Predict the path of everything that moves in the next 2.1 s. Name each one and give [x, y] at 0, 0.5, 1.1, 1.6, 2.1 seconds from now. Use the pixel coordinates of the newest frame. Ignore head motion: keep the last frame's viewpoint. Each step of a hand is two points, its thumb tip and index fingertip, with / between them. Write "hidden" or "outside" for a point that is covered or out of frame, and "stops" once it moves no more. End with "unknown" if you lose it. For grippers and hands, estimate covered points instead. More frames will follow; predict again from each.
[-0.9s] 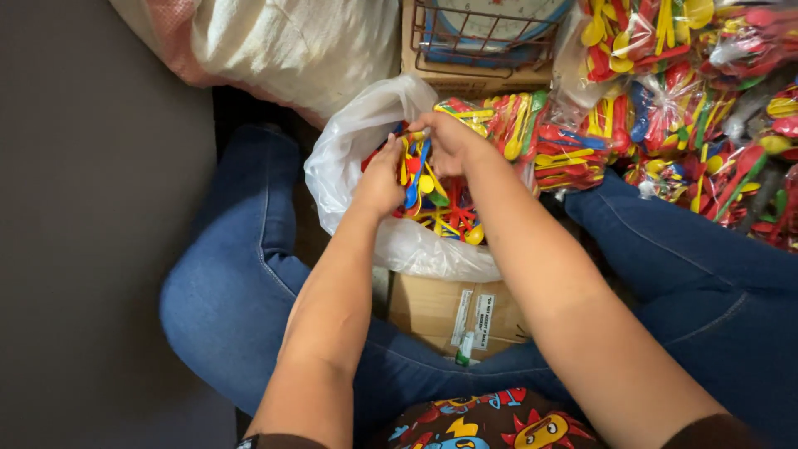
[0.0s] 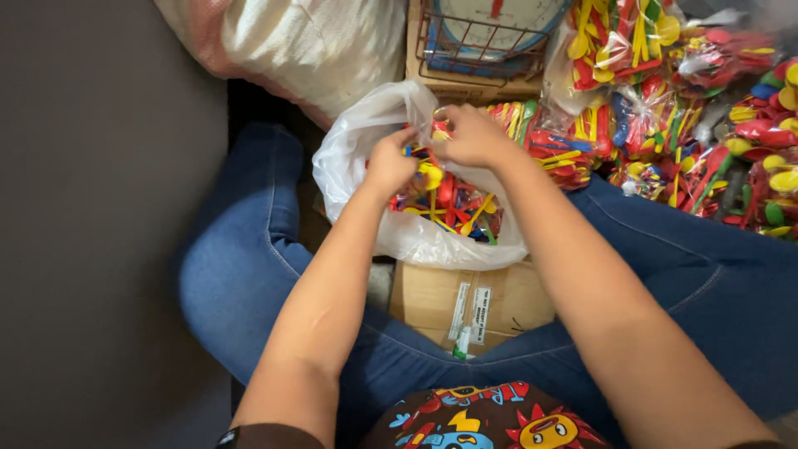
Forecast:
clear bag of colorful plastic spoons: [436, 182] [447, 97] [654, 160] [574, 32] [522, 71]
left hand: [414, 165]/[415, 129] [408, 52]/outside [530, 126]/[613, 117] [606, 181]/[550, 68] [592, 150]/[524, 23]
right hand: [433, 153]/[437, 122] [505, 24]/[497, 42] outside/[728, 20] [701, 235]/[692, 26] [611, 195]/outside

